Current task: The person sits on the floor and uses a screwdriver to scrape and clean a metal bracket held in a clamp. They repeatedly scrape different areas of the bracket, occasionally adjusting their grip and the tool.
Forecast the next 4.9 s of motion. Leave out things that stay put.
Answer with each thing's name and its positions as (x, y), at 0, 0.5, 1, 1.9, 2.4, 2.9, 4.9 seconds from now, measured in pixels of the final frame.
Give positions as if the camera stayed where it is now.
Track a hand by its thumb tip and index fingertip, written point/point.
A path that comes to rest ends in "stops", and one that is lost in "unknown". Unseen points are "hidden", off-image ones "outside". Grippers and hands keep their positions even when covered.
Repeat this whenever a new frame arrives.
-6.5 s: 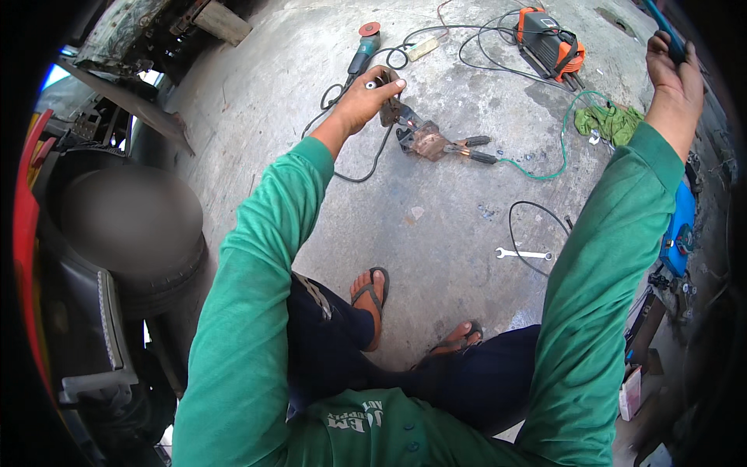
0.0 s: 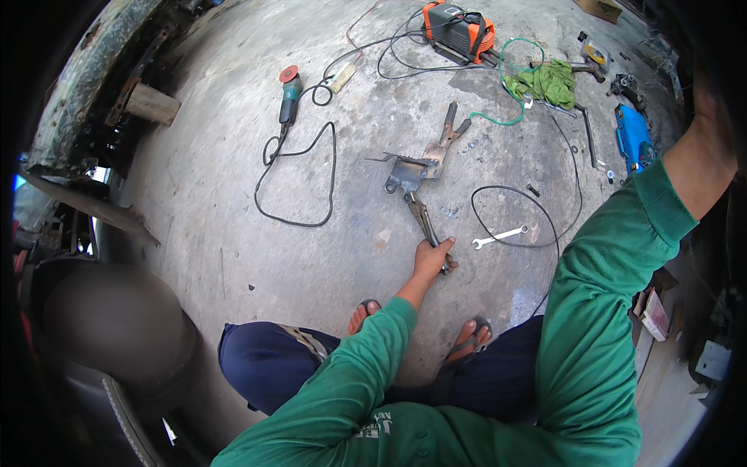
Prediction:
teal-handled screwdriver: hidden hidden outside hidden hidden outside (560, 18)
locking pliers: (424, 222) (441, 210) (447, 195) (414, 236) (405, 242) (377, 187) (386, 161)
welded metal bracket: (410, 170) (409, 161) (406, 158) (415, 183) (409, 186) (401, 116) (415, 83)
ground clamp with green cable: (449, 132) (446, 126) (439, 124) (466, 148) (467, 156) hidden (370, 88)
left hand: (453, 236)/(444, 245) (462, 204)/(464, 223) (452, 179)/(467, 199) (432, 257)/(428, 263) (421, 259)/(416, 265) (389, 213)/(373, 217) (391, 187)/(367, 192)

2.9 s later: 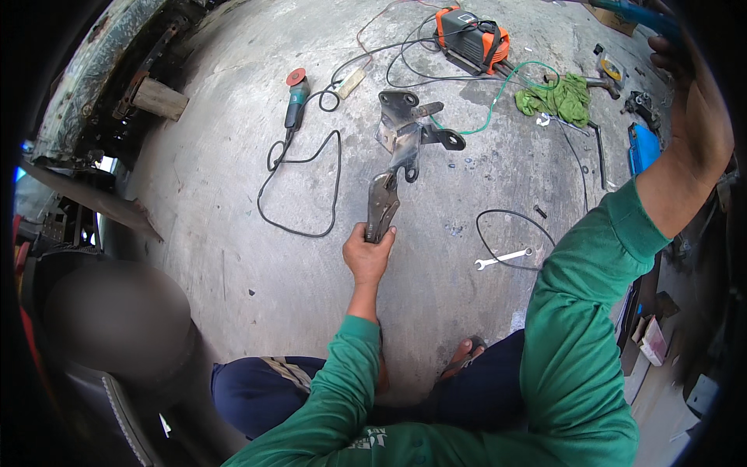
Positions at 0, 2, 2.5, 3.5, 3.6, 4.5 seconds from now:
teal-handled screwdriver: (624, 11) (585, 40) (440, 60) (551, 20) (555, 21) (528, 42)
locking pliers: (381, 204) (390, 181) (387, 177) (396, 192) (397, 192) (415, 230)
welded metal bracket: (409, 131) (423, 101) (422, 97) (434, 131) (437, 131) (402, 176)
ground clamp with green cable: hidden (376, 103) (384, 108) (381, 114) (382, 113) (463, 152)
left hand: (392, 231)/(375, 235) (394, 208)/(370, 212) (394, 207)/(370, 214) (390, 216)/(371, 217) (391, 217)/(373, 217) (429, 224)/(423, 236)

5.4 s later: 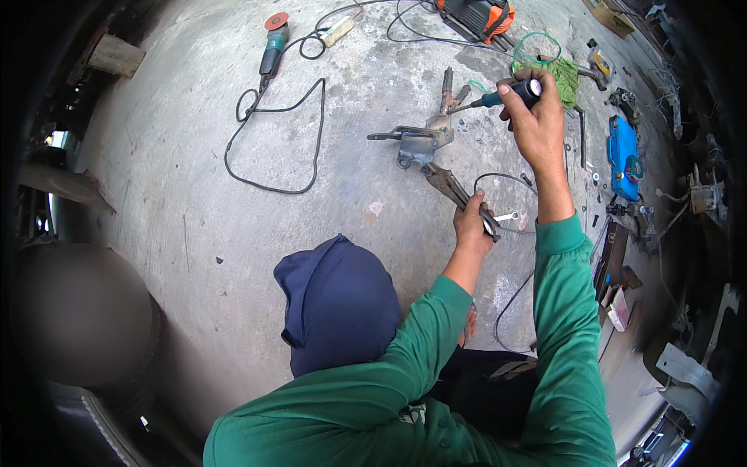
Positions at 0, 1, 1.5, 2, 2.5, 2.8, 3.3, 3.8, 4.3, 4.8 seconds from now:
teal-handled screwdriver: (495, 99) (461, 114) (478, 113) (456, 116) (482, 110) (481, 119) (479, 122) (461, 111) (476, 111) (467, 125)
ground clamp with green cable: (451, 98) (438, 94) (439, 95) (440, 92) (448, 97) (448, 98) (444, 92) (435, 90) stops
right hand: (501, 86)/(516, 75) (475, 98)/(496, 93) (492, 106)/(513, 105) (470, 100)/(490, 96) (497, 97)/(519, 95) (501, 107)/(521, 104) (503, 109)/(526, 109) (481, 100)/(504, 97) (476, 99)/(500, 95) (483, 114)/(503, 111)

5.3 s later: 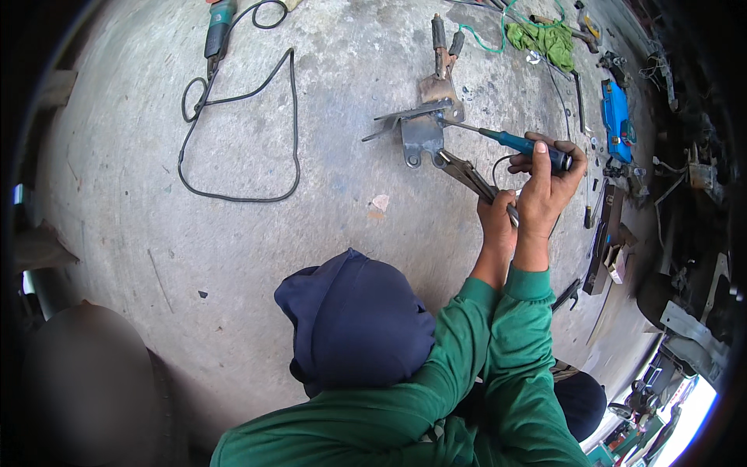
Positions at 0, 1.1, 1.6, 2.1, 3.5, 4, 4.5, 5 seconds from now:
teal-handled screwdriver: (510, 140) (496, 138) (580, 26) (479, 93) (481, 85) (503, 84) (503, 67) (500, 93)
locking pliers: (472, 179) (479, 176) (460, 172) (443, 178) (419, 137) (427, 150) (417, 150) (441, 166)
welded metal bracket: (423, 127) (435, 120) (426, 109) (429, 111) (464, 106) (466, 100) (462, 102) (474, 113)
ground clamp with green cable: (445, 55) (473, 63) (492, 78) hidden (524, 148) (522, 143) stops
left hand: (511, 187)/(505, 189) (518, 188)/(512, 190) (486, 166)/(481, 174) (451, 161)/(459, 172) (455, 134)/(435, 109) (450, 137)/(452, 122) (430, 146)/(445, 125) (445, 160)/(459, 136)
right hand: (537, 141)/(555, 141) (512, 126)/(531, 117) (589, 26)/outside (478, 90)/(490, 72) (482, 80)/(493, 60) (511, 78)/(531, 62) (510, 71)/(531, 57) (506, 79)/(527, 62)

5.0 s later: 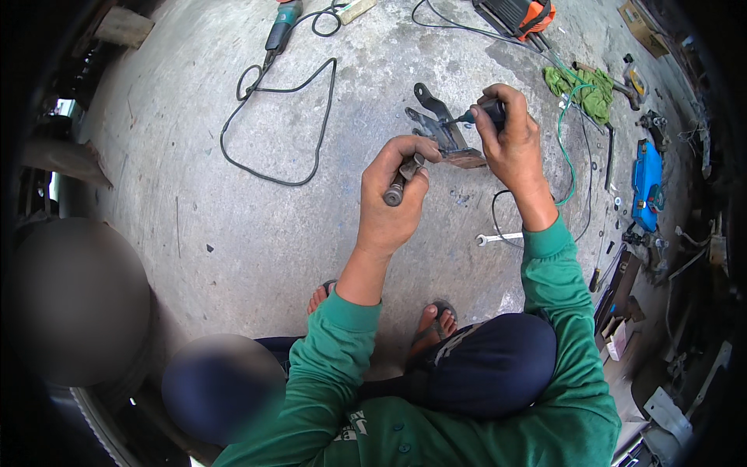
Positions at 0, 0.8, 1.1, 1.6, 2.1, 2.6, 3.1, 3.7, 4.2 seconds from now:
teal-handled screwdriver: (472, 116) (497, 102) (470, 119) (478, 126) (495, 113) (506, 106) (618, 166) (660, 351) (562, 275)
locking pliers: (404, 175) (391, 186) (393, 187) (395, 189) (391, 193) (392, 188) (391, 164) (420, 139) (426, 141)
welded metal bracket: (442, 132) (435, 133) (437, 135) (441, 135) (442, 135) (443, 132) (462, 137) (486, 155) (489, 153)
ground clamp with green cable: (493, 165) (499, 169) (499, 170) (500, 171) (500, 172) (502, 171) (526, 177) (535, 188) (536, 186)
left hand: (411, 172)/(422, 150) (404, 184)/(417, 165) (407, 183)/(419, 165) (406, 185)/(420, 168) (404, 187)/(416, 172) (405, 184)/(420, 170) (394, 175)/(406, 156) (370, 117)/(389, 91) (404, 105)/(408, 96)
right hand: (481, 103)/(499, 85) (498, 106)/(520, 98) (479, 111)/(494, 98) (504, 112)/(526, 105) (502, 108)/(523, 101) (512, 106)/(531, 100) (638, 216)/(625, 189) (662, 323)/(654, 326) (547, 279)/(552, 271)

